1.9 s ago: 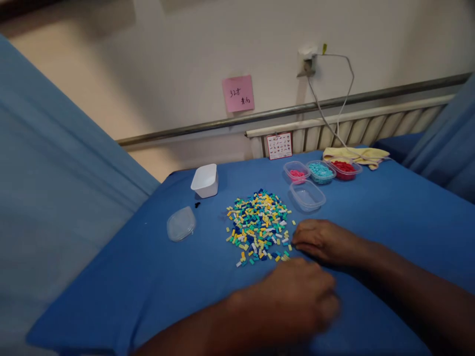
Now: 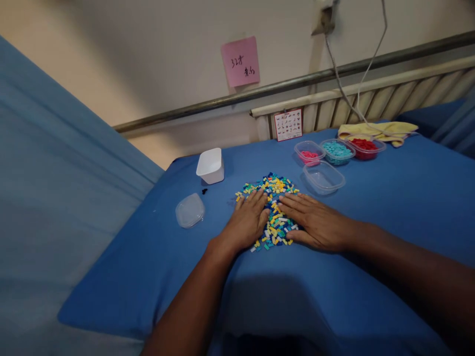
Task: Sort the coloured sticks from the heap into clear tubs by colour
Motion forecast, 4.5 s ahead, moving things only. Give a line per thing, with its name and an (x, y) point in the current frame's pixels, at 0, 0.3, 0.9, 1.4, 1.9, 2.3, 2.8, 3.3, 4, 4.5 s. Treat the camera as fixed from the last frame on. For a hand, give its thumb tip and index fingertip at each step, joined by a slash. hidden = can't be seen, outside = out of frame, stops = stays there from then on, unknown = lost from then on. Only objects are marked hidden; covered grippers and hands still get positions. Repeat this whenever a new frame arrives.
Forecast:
small blue stick: hidden hidden hidden hidden hidden (291, 224) (288, 222) (314, 176) stops
left hand: (268, 212)/(267, 196) (262, 209)/(264, 209) (275, 235)/(278, 234) (269, 217)/(273, 212) (274, 216)/(271, 218) (289, 230)/(287, 223) (288, 229)/(288, 228) (262, 220)/(265, 224) (262, 257)/(271, 250) (261, 251)/(264, 252)
right hand: (287, 239)/(276, 208) (306, 216)/(297, 215) (305, 237)/(304, 238) (306, 236)/(301, 236) (308, 236)/(306, 237) (296, 231)/(296, 230) (296, 227)/(294, 229) (328, 181)/(323, 180) (295, 241)/(293, 242) (276, 255)/(279, 255)

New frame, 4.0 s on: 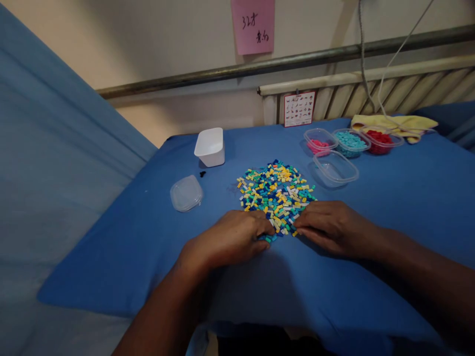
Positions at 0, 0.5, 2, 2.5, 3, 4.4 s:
left hand: (263, 247)/(273, 240) (262, 241)/(265, 242) (301, 209)/(292, 194) (289, 218)/(294, 217) (276, 225)/(283, 221) (268, 208)/(279, 211)
right hand: (301, 233)/(298, 234) (278, 245)/(279, 245) (302, 212)/(292, 208) (344, 166)/(337, 161) (301, 223)/(292, 225) (299, 231)/(297, 234)

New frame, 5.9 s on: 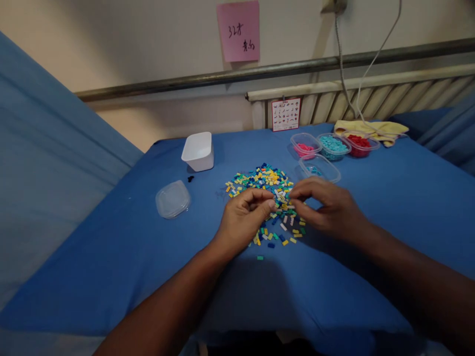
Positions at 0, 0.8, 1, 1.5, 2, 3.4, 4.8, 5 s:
left hand: (276, 202)/(272, 198) (248, 194)/(253, 193) (240, 196)/(245, 196) (245, 223)/(251, 227) (247, 230)/(250, 234) (250, 213)/(257, 212) stops
right hand: (296, 200)/(293, 202) (287, 215)/(288, 222) (291, 217)/(293, 226) (289, 221)/(293, 226) (302, 197)/(300, 196) (305, 199)/(292, 196) (293, 201)/(287, 202) (293, 201)/(286, 203)

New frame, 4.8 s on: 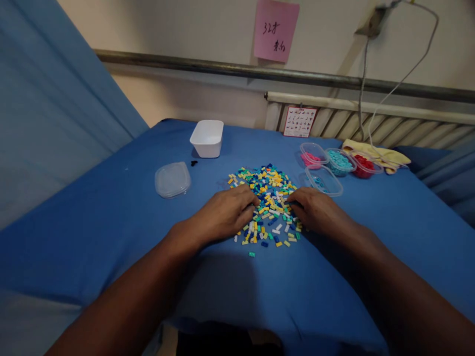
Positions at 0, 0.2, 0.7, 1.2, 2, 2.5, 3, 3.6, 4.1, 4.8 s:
left hand: (253, 210)/(258, 210) (253, 210)/(257, 212) (253, 209)/(257, 210) (252, 209)/(256, 210) (282, 213)/(273, 211) (253, 197)/(255, 198) (245, 206)/(247, 210) (237, 210)/(246, 212) (248, 217)/(256, 223) (240, 212)/(245, 214)
right hand: (292, 205)/(286, 205) (292, 205)/(285, 206) (297, 208)/(291, 208) (297, 210)/(291, 213) (280, 221)/(276, 213) (321, 185)/(313, 179) (296, 220)/(292, 223) (294, 223)/(289, 224) (287, 226)/(283, 229) (290, 224)/(286, 225)

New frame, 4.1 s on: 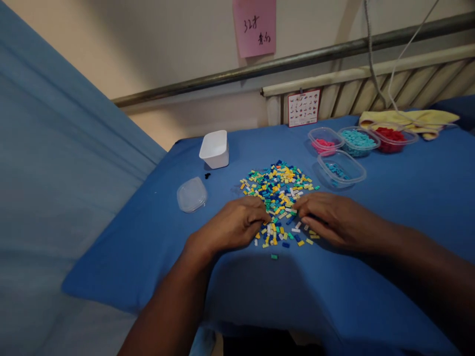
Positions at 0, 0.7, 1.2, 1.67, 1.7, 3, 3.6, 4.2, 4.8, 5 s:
left hand: (264, 219)/(273, 224) (256, 214)/(262, 215) (261, 218)/(265, 219) (288, 213)/(283, 213) (292, 213)/(285, 212) (267, 190)/(268, 186) (273, 208)/(276, 212) (280, 197)/(283, 194) (265, 202)/(267, 204) (275, 207)/(280, 203)
right hand: (305, 222)/(303, 225) (308, 220)/(305, 221) (305, 220)/(301, 221) (299, 223)/(293, 217) (299, 222)/(292, 214) (333, 177)/(329, 175) (319, 193)/(311, 192) (310, 196)/(303, 193) (298, 215)/(279, 205) (302, 220)/(282, 213)

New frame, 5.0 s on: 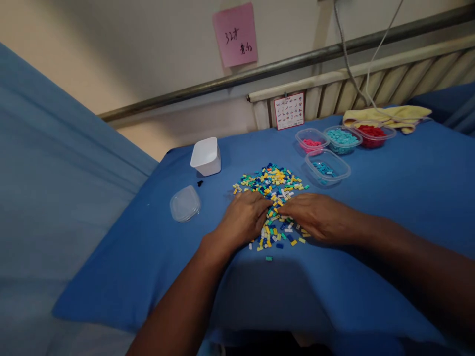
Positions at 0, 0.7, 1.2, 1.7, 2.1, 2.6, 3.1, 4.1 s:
left hand: (267, 210)/(272, 206) (262, 207)/(272, 201) (258, 208)/(266, 206) (262, 207)/(266, 206) (266, 206)/(272, 208) (264, 211)/(270, 211) (260, 202)/(264, 200) (265, 204)/(263, 199)
right hand: (294, 221)/(275, 216) (303, 198)/(288, 195) (302, 197)/(288, 195) (300, 198)/(287, 195) (299, 198)/(286, 196) (299, 198)/(286, 196) (300, 198)/(287, 196) (308, 207)/(293, 203)

